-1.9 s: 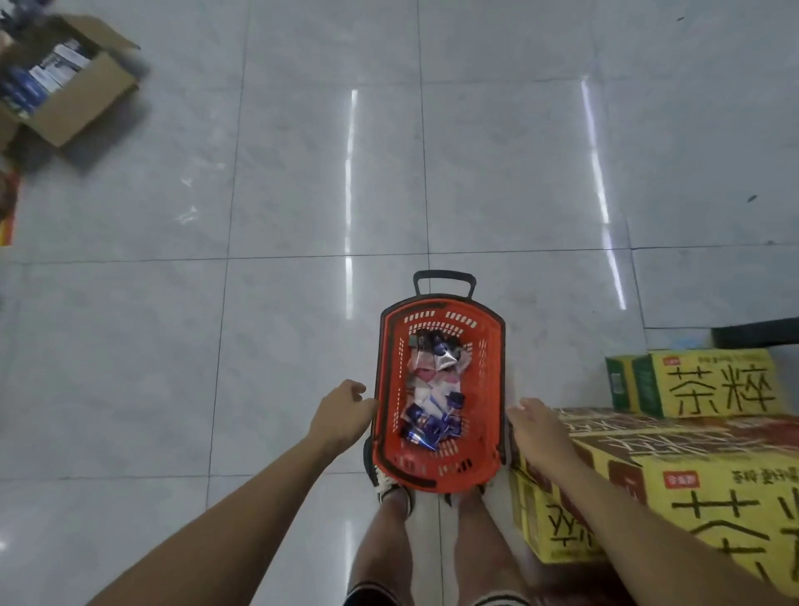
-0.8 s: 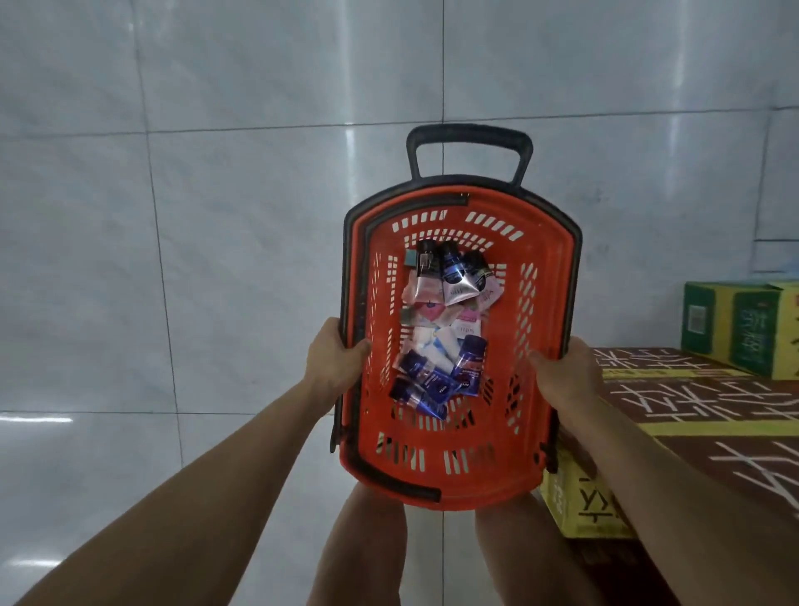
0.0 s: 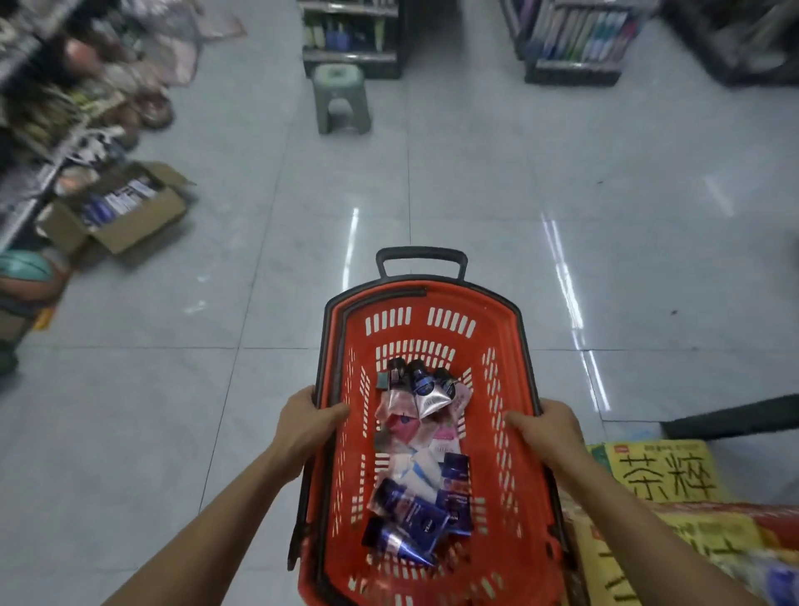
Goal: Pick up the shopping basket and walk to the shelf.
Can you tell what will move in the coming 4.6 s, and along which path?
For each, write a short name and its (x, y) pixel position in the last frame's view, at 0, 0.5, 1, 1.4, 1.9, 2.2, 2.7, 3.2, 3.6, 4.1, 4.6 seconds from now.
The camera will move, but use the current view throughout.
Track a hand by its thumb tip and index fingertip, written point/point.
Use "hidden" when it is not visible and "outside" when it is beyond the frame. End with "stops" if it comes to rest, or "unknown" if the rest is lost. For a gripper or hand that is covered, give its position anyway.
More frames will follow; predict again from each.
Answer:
red shopping basket: (427, 456) (395, 470) (418, 377) (472, 264) (478, 184) (452, 127) (427, 71) (455, 18) outside outside outside
left hand: (357, 403)/(340, 396) (308, 412)/(288, 401) (340, 332)/(320, 324) (406, 227)/(384, 226) (420, 155)/(401, 157) (403, 96)/(387, 100) (385, 41)/(375, 48) outside outside outside outside
right hand: (504, 411)/(515, 408) (492, 433)/(515, 428) (502, 355)/(521, 356) (538, 241)/(554, 246) (535, 166)/(547, 172) (506, 109)/(519, 116) (478, 60)/(487, 69) (497, 9)/(504, 19) outside outside outside

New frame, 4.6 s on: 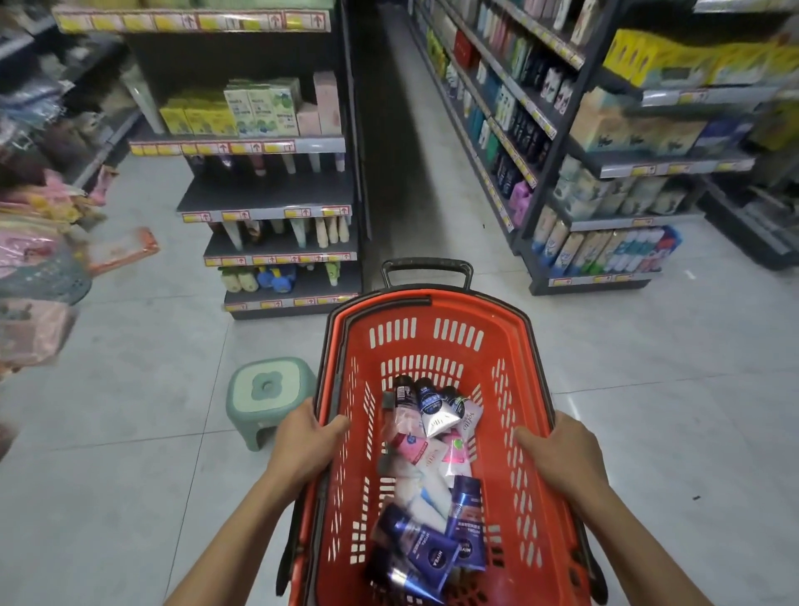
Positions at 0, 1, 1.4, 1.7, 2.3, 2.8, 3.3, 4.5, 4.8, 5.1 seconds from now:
red shopping basket: (433, 456) (450, 291) (424, 256) (379, 233) (306, 232) (278, 224) (273, 255) (281, 316) stops
left hand: (352, 411)/(337, 411) (405, 234)/(393, 236) (375, 212)/(365, 216) (324, 196)/(314, 200) (247, 202)/(243, 214) (221, 192)/(217, 198) (239, 241)/(235, 249) (277, 316)/(273, 322) (268, 305)/(268, 307) (260, 295)/(257, 305)
right hand: (517, 422)/(532, 425) (509, 241)/(516, 246) (470, 203)/(476, 206) (412, 177)/(420, 178) (320, 168)/(330, 168) (271, 160)/(279, 161) (256, 205)/(260, 205) (277, 281)/(278, 277) (278, 275)/(282, 276) (276, 268)/(282, 270)

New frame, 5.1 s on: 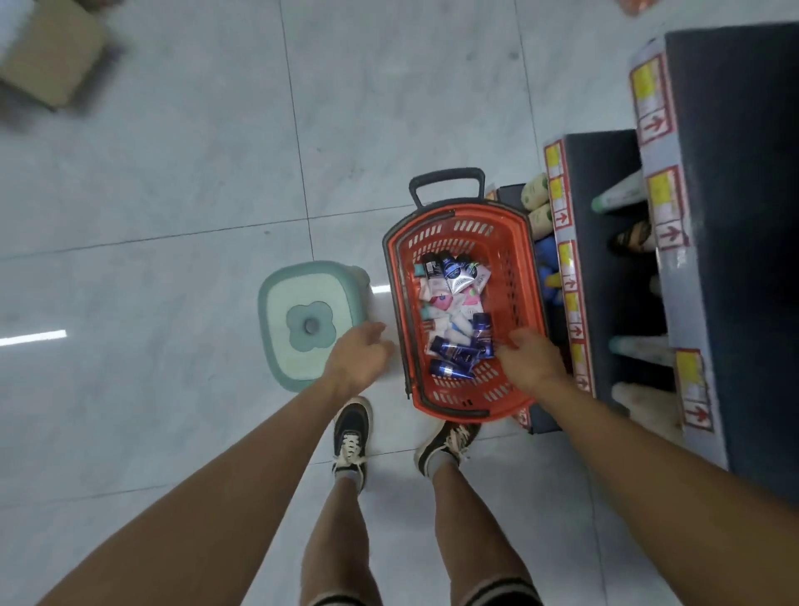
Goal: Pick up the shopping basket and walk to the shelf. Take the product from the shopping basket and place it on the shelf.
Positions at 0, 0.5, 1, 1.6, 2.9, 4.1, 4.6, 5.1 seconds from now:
left hand: (392, 342)/(386, 326) (257, 372)/(278, 312) (259, 507)/(303, 398) (722, 376)/(666, 339) (582, 197)/(553, 208) (464, 272)/(456, 275) (456, 269)/(451, 273) (460, 268)/(463, 271)
right hand: (498, 344)/(499, 351) (475, 431)/(478, 422) (523, 564)/(523, 544) (667, 513)/(640, 521) (558, 377)/(528, 378) unknown

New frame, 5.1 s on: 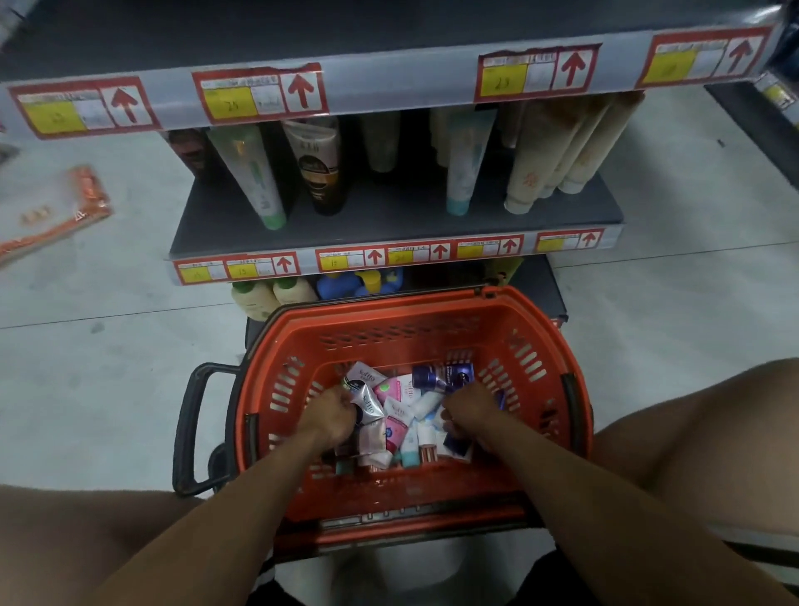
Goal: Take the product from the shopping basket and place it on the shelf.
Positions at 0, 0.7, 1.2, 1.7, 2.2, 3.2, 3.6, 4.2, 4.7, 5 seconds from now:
silver Softto tube with green and blue label: hidden hidden (371, 363) (365, 363) (339, 323) (243, 223) (170, 141) outside outside outside
blue Nivea Men tube: (443, 376) (443, 376) (432, 377) (434, 368) (419, 323) (383, 228) (314, 127) outside outside outside
left hand: (347, 405)/(351, 401) (354, 393)/(349, 386) (374, 370)/(374, 368) (370, 354)/(370, 354) (371, 350)/(346, 312) (315, 278)/(256, 228) (248, 205)/(195, 157) outside (103, 6)/outside outside
right hand: (445, 402)/(439, 405) (433, 365)/(431, 377) (422, 376)/(419, 375) (421, 381)/(419, 373) (398, 355)/(403, 329) (361, 286)/(388, 232) (307, 197)/(330, 134) outside (186, 13)/outside outside

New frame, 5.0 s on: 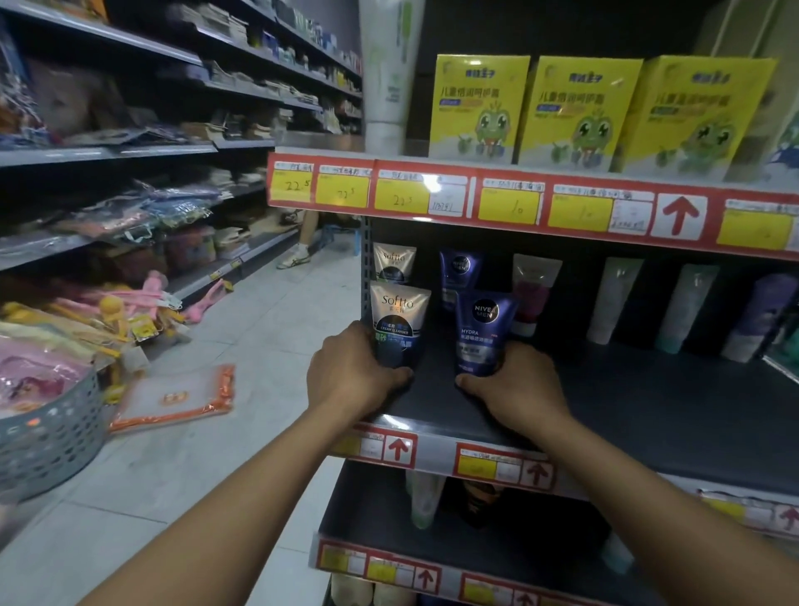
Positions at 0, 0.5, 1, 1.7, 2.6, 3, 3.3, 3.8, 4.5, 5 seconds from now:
silver Softto tube with green and blue label: (397, 325) (394, 286) stops
blue Nivea Men tube: (481, 331) (461, 292) (459, 290) stops
left hand: (414, 369)/(373, 338) (409, 324)/(377, 312) (405, 321)/(385, 314) (401, 320)/(379, 308) (405, 345)/(391, 325) (439, 386)/(431, 359) (502, 445)/(497, 409) outside/(592, 589) outside outside
right hand: (456, 379)/(477, 358) (437, 336)/(460, 324) (437, 335)/(459, 325) (442, 333)/(465, 326) (482, 385)/(493, 343) (522, 429)/(523, 386) (571, 516)/(562, 475) outside outside unknown

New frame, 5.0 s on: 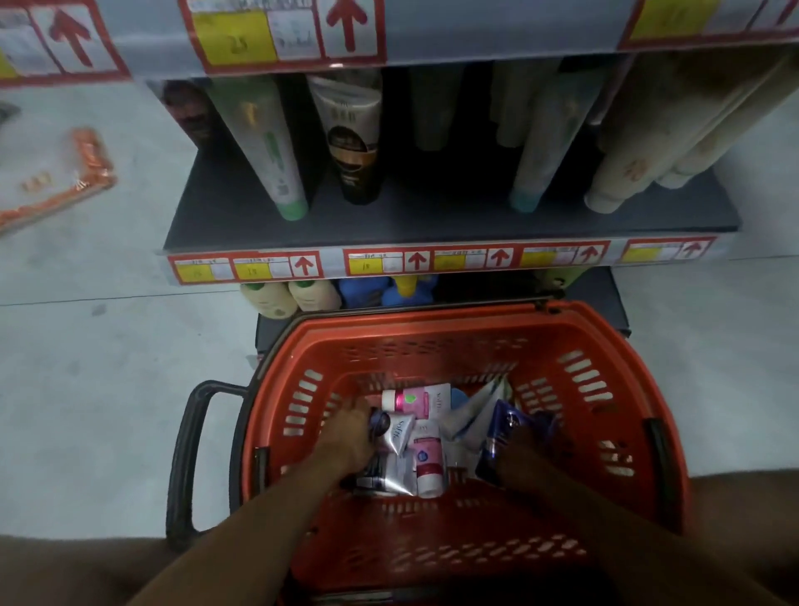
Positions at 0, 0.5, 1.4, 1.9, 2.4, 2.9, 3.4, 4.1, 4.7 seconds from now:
silver Softto tube with dark blue label: (391, 430) (391, 430) (402, 398) (398, 394) (389, 364) (295, 269) (131, 37) outside outside
blue Nivea Men tube: (501, 437) (496, 417) (475, 395) (480, 397) (492, 376) (490, 289) outside outside outside
left hand: (388, 451)/(375, 409) (374, 445)/(377, 403) (410, 430)/(387, 414) (416, 448)/(383, 417) (420, 419)/(381, 389) (359, 340)/(316, 312) (242, 159)/(146, 103) outside outside

